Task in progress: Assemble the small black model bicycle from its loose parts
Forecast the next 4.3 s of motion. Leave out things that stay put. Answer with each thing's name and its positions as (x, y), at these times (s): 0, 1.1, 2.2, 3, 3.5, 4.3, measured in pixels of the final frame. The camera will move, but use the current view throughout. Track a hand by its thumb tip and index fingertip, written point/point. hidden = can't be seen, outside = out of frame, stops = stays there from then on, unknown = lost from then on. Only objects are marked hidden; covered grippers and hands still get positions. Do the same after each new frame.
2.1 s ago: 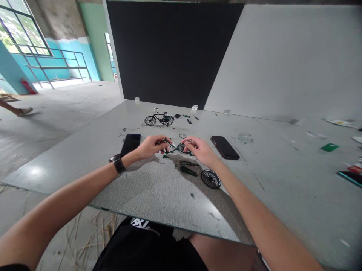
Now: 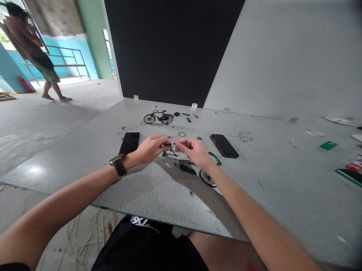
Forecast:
right hand: (176, 142)/(173, 146) (179, 140)/(175, 142) (176, 145)/(175, 144) (185, 146)/(182, 145) (187, 150)/(184, 144) (187, 151)/(184, 145)

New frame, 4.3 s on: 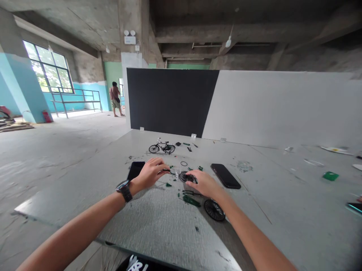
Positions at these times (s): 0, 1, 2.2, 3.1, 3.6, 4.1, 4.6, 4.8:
right hand: (188, 182)/(186, 175) (185, 184)/(185, 176) (193, 171)/(192, 172) (196, 183)/(199, 182) (188, 195)/(190, 192) (198, 183)/(201, 182) (205, 177)/(206, 177) (205, 175)/(205, 175)

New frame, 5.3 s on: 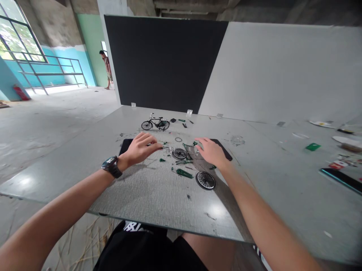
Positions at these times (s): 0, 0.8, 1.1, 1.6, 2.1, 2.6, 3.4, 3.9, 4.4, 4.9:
curved green mudguard: (213, 166) (213, 166) (213, 166) (213, 166) (205, 154) (193, 147) (185, 142) (181, 144) (183, 146) (183, 146)
right hand: (197, 145)/(195, 141) (200, 145)/(197, 144) (200, 149)/(195, 148) (203, 150)/(204, 151) (200, 149)/(201, 148) (188, 141)/(188, 145) (189, 142)/(186, 141) (187, 142)/(181, 142) (184, 143)/(185, 144) (189, 144)/(185, 144)

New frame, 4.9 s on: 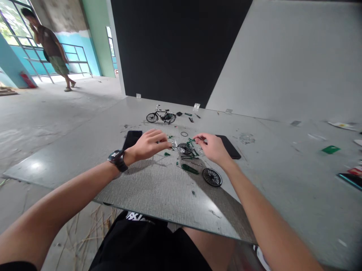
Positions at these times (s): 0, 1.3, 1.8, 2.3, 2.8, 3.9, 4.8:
curved green mudguard: (191, 141) (177, 141) (178, 142) (177, 142) (177, 143) hidden hidden
right hand: (197, 139)/(192, 139) (184, 144)/(180, 143) (184, 145)/(179, 144) (185, 145)/(178, 144) (185, 146)/(177, 144) (178, 149)/(176, 148) (177, 150)/(174, 146)

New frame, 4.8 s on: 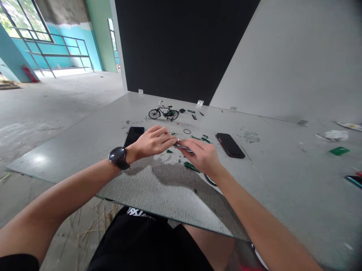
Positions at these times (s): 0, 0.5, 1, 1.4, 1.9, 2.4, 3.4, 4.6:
left hand: (170, 141)/(179, 141) (175, 145)/(178, 139) (172, 127)/(177, 141) (177, 145)/(177, 143) (175, 143)/(176, 141) (175, 145)/(175, 147) (172, 145)/(170, 147) (171, 147)/(174, 146)
right hand: (181, 148)/(178, 144) (184, 146)/(180, 143) (188, 145)/(182, 141) (185, 147)/(177, 144) (181, 147)/(177, 141) (180, 147)/(178, 145) (184, 144)/(182, 144) (197, 145)/(196, 144)

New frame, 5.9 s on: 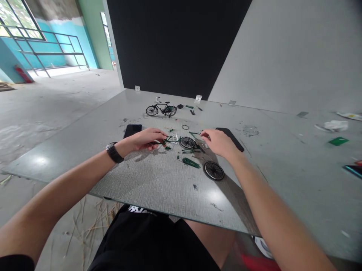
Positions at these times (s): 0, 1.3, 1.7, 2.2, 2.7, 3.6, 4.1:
curved green mudguard: (195, 134) (193, 137) (193, 138) (198, 139) (204, 136) (210, 138) (210, 138)
left hand: (167, 138)/(169, 139) (171, 141)/(173, 142) (171, 141)/(172, 142) (172, 141)/(172, 142) (171, 143)/(173, 142) (175, 138)/(175, 146) (178, 149)/(177, 145)
right hand: (203, 137)/(199, 138) (197, 133)/(194, 133) (194, 135)/(193, 137) (199, 138)/(200, 139) (208, 133)/(206, 136) (178, 138)/(178, 140) (175, 140)/(176, 143)

